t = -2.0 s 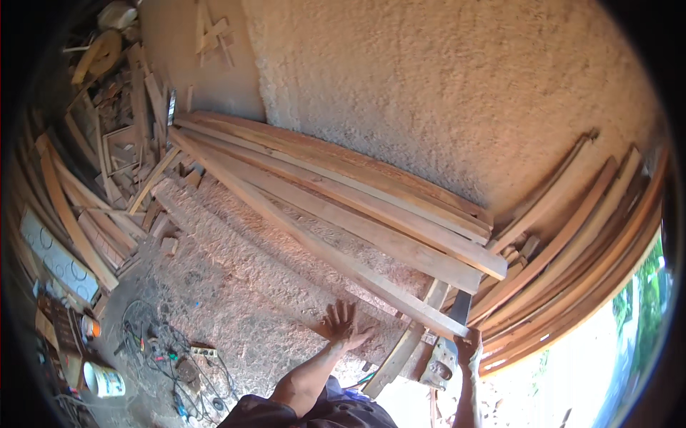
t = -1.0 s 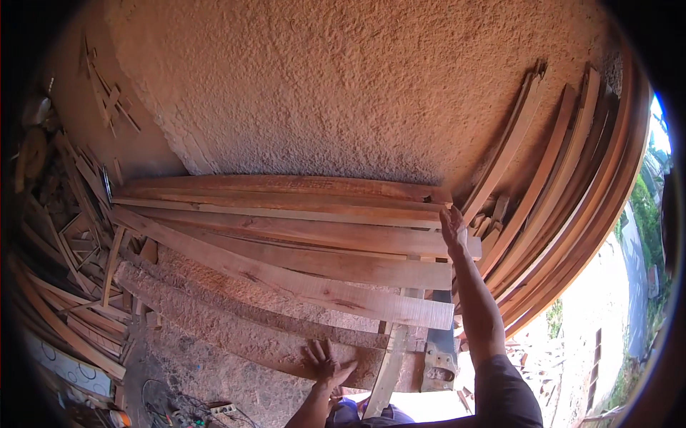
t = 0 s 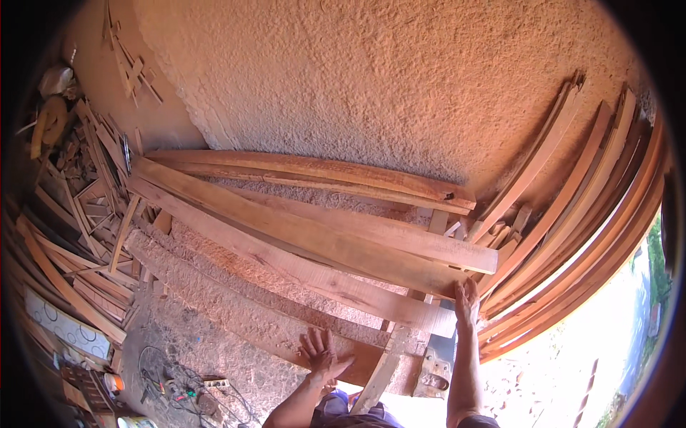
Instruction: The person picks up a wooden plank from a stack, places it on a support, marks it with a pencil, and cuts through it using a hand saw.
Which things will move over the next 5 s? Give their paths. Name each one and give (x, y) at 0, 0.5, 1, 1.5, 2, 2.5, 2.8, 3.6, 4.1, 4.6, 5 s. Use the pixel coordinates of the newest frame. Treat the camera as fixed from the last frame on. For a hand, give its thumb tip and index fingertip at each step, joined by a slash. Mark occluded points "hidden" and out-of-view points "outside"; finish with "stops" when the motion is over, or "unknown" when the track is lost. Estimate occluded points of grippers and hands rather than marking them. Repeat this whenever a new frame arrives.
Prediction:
long pale wooden plank: (284, 260) (284, 260) (284, 260) (219, 247) (234, 275) (225, 272) (207, 256) (249, 256) stops
yellowish-brown wooden plank: (300, 230) (299, 232) (249, 227) stops
right hand: (458, 283)/(467, 276) (456, 283)/(472, 271) (415, 320)/(417, 294) (402, 327)/(407, 294) (393, 375)/(403, 345) (380, 369)/(395, 344) (358, 347)/(371, 332) (266, 259)/(279, 246) (193, 173)/(203, 177) (188, 178)/(192, 188) (182, 189)/(192, 191)

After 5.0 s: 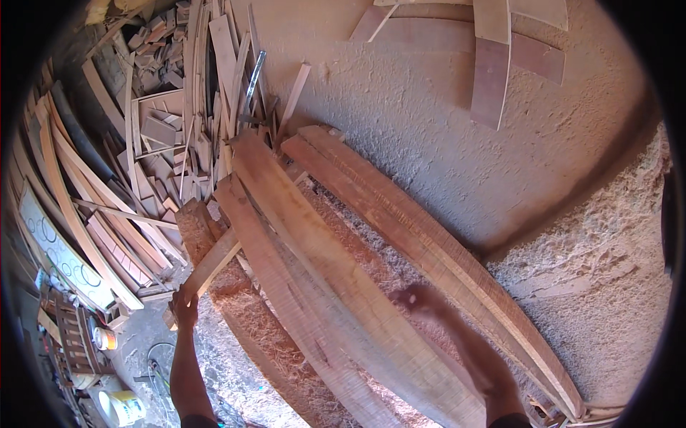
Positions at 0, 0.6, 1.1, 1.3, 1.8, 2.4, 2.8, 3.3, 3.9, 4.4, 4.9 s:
long pale wooden plank: (295, 321) (295, 321) (295, 321) (295, 321) (360, 414) outside outside outside outside outside outside
dark reddish wooden plank: (429, 235) (407, 244) (508, 295) stops
short wooden support beam: (218, 259) (212, 263) (198, 295) stops
left hand: (195, 298)/(181, 285) (194, 298)/(179, 285) (296, 368)/(297, 363) (368, 399)/(377, 391) outside/(367, 427) outside outside outside unknown
right hand: (399, 290)/(407, 293) (429, 270)/(440, 275) (439, 404)/(452, 389) outside outside outside unknown

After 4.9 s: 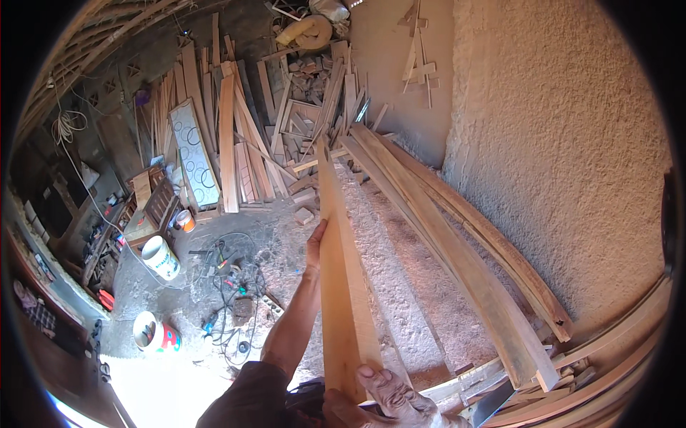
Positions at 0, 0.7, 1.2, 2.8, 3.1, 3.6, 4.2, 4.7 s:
long pale wooden plank: (341, 262) (340, 261) (334, 261) (326, 261) (331, 262) (331, 262) (319, 258) (331, 255)
left hand: (323, 221)/(342, 216) (316, 210)/(322, 204) (314, 193)/(316, 186) (319, 178)/(318, 168) (321, 181)/(321, 169) (322, 183)/(321, 170) (316, 175)/(317, 167) (318, 177)/(321, 172)
right hand: (353, 405)/(336, 389) (338, 364)/(345, 343) (349, 352)/(357, 330) (355, 345)/(360, 330) (357, 346)/(362, 331) (357, 338)/(361, 325) (365, 339)/(368, 328) (380, 335)/(384, 321)

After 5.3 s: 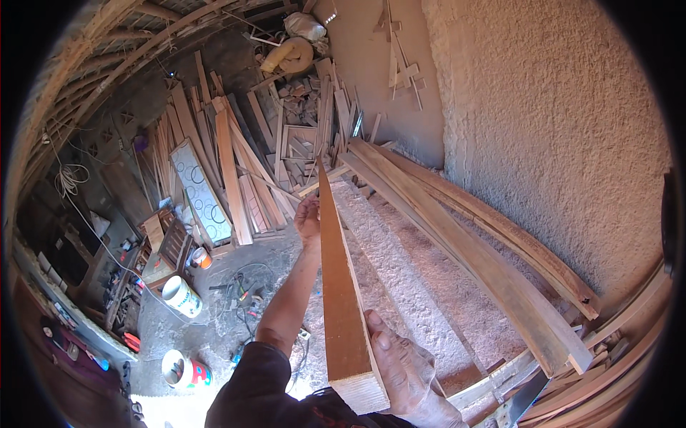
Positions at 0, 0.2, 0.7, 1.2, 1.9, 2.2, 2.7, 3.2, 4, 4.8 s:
long pale wooden plank: (338, 273) (338, 273) (340, 271) (334, 274) (334, 271) (351, 274) (441, 285) (481, 335) (477, 360) (460, 362)
hand saw: (523, 399) (523, 399) (523, 399) (523, 399) (523, 399) (523, 399) (523, 399) (523, 399) (522, 400) outside
left hand: (313, 203)/(313, 194) (313, 201)/(312, 192) (321, 200)/(322, 193) (316, 206)/(316, 196) (325, 202)/(324, 193) (329, 215)/(325, 197) (387, 238)/(398, 212) (421, 290)/(447, 273) (466, 379)/(494, 369) (466, 408)/(494, 397)
right hand: (370, 352)/(372, 331) (364, 351)/(368, 331) (366, 353)/(368, 331) (359, 354)/(361, 335) (371, 350)/(372, 330) (374, 362)/(397, 332) (475, 354)/(477, 349) (527, 417)/(529, 413) (470, 424)/(489, 417) outside

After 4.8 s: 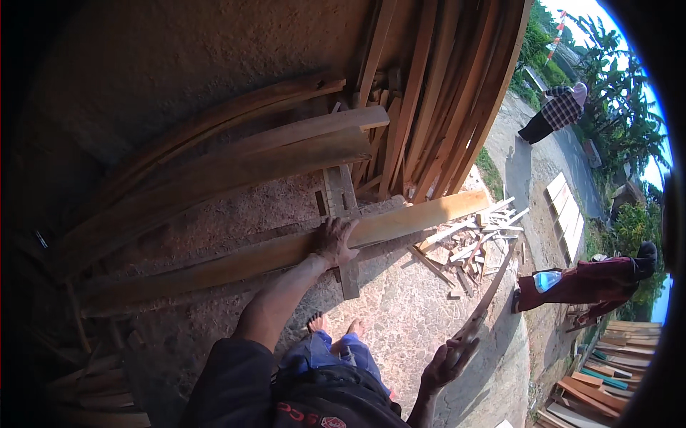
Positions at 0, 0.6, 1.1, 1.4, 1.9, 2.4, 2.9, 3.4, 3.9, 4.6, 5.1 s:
long pale wooden plank: (300, 247) (301, 264) (302, 253) (309, 255) (305, 254) (305, 254) (301, 255) (302, 254) (306, 254) stops
hand saw: (482, 305) (399, 289) (393, 303) (395, 303) (389, 282) (387, 273) (385, 281) (388, 288) (393, 303) (392, 299) (390, 287)
left hand: (357, 252)/(357, 221) (364, 245)/(364, 233) (355, 232)/(352, 225) (362, 226)/(352, 227) (360, 227)/(351, 227) (359, 229)/(351, 226) (354, 231)/(351, 227) stops
right hand: (446, 348)/(469, 336) (412, 348)/(424, 334) (405, 350)/(413, 337) (405, 358)/(416, 343) (395, 325)/(404, 308) (392, 313)/(403, 296) (390, 320)/(402, 302) (396, 333)/(406, 316) (401, 352)/(410, 337) (403, 350)/(410, 334) (395, 333)/(403, 317)

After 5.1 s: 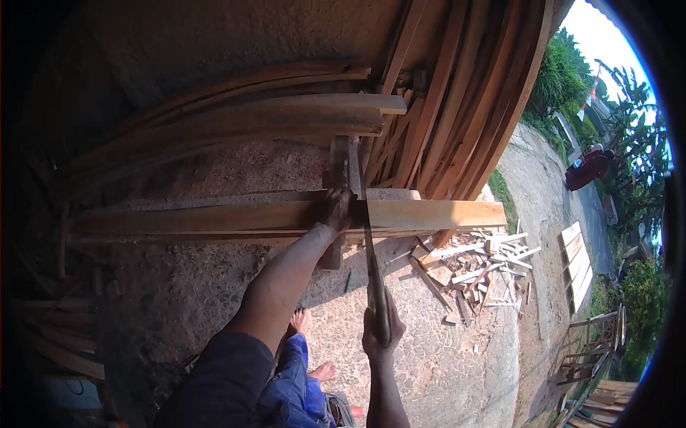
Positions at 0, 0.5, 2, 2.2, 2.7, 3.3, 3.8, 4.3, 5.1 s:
hand saw: (371, 248) (367, 234) (365, 263) (368, 310) (367, 291) (365, 245) (364, 246) (364, 262) (367, 260)
right hand: (370, 316)/(383, 296) (365, 307)/(377, 287) (365, 337)/(376, 319) (364, 381)/(372, 365) (361, 354)/(371, 341) (362, 314)/(378, 294) (367, 317)/(382, 292) (365, 333)/(377, 313) (360, 326)/(374, 311)

